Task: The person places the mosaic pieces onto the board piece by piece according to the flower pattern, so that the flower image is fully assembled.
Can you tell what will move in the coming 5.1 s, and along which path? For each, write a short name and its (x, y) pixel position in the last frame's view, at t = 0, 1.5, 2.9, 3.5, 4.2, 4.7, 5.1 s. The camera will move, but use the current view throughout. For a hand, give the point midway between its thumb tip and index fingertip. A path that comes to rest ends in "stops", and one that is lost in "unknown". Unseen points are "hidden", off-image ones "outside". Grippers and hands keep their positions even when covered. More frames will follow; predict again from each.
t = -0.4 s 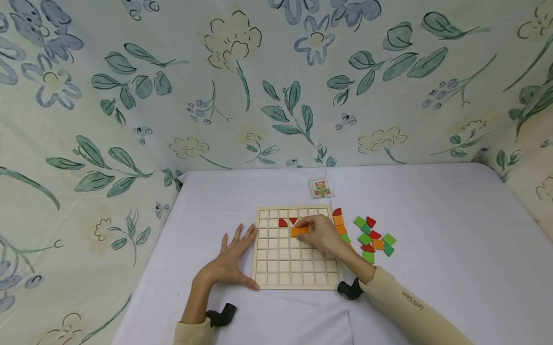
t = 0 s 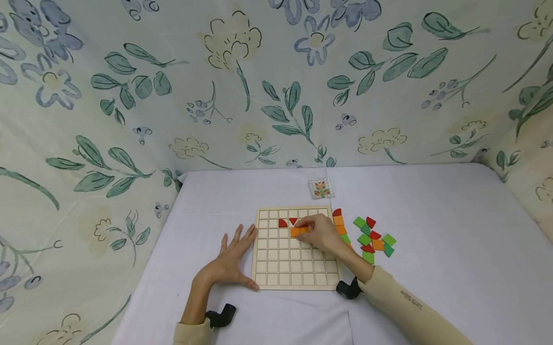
orange square tile: (338, 220) (338, 220) (341, 224) (341, 221) (342, 221) (320, 224) (291, 232)
right hand: (299, 233) (350, 220) (348, 223) (349, 220) (349, 223) (326, 226) (298, 234)

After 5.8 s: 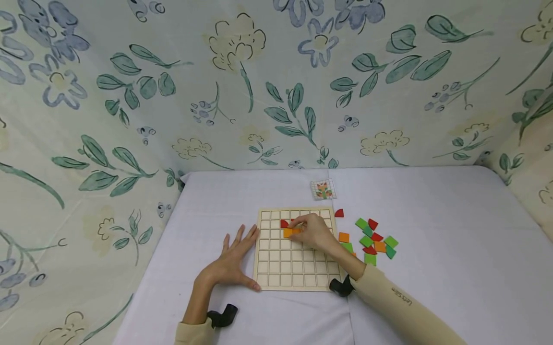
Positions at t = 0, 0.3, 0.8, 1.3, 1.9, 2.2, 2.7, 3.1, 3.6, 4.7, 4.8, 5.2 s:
right hand: (293, 235) (291, 235) (290, 236) (321, 227) (356, 238) (367, 240) (378, 233) (375, 232) (378, 233) (376, 230) stops

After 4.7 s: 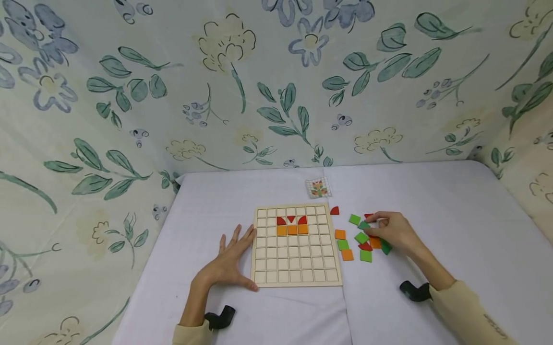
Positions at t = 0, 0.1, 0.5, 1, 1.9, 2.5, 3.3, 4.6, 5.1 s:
teal quarter-circle tile: (364, 225) (363, 225) (362, 226) (363, 226) (334, 227) (306, 239) stops
right hand: (371, 227) (369, 226) (367, 226) (368, 226) (339, 228) (309, 242) (309, 241) (357, 225) (350, 235)

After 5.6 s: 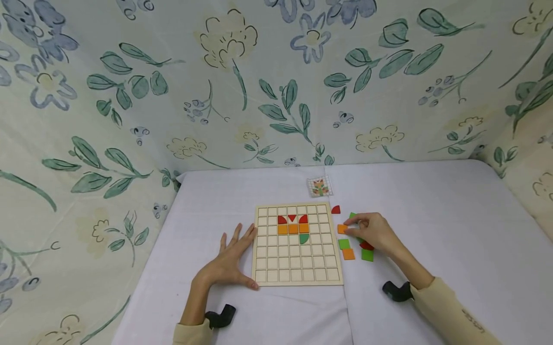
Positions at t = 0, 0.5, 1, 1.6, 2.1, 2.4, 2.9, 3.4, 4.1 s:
orange square tile: (342, 229) (343, 227) (338, 222) (302, 236) (297, 238) stops
right hand: (351, 230) (351, 229) (345, 225) (307, 239) (303, 241) (302, 240) (299, 241) (307, 233) (361, 215)

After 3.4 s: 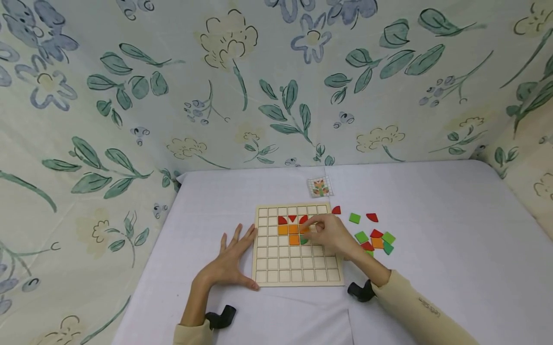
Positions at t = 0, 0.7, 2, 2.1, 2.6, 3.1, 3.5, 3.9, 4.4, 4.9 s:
teal quarter-circle tile: (388, 248) (388, 248) (388, 248) (388, 248) (388, 248) (389, 249) (389, 248) (389, 247) (384, 238) (333, 231)
right hand: (308, 234) (362, 216) (397, 247) (397, 248) (399, 249) (394, 251) (397, 250) (397, 249) (393, 241) (342, 235)

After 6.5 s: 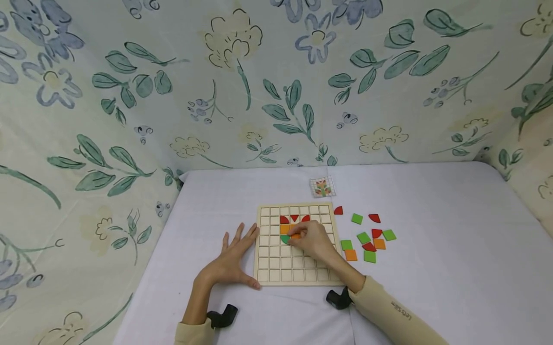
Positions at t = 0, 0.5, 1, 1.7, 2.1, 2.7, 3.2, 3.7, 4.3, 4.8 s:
light green square tile: (357, 218) (357, 218) (357, 218) (357, 218) (355, 219) (355, 220) (352, 219) (325, 230) (302, 251) (300, 251)
right hand: (292, 241) (293, 240) (331, 230) (372, 220) (366, 220) (363, 222) (360, 222) (331, 234) (307, 253) (305, 253)

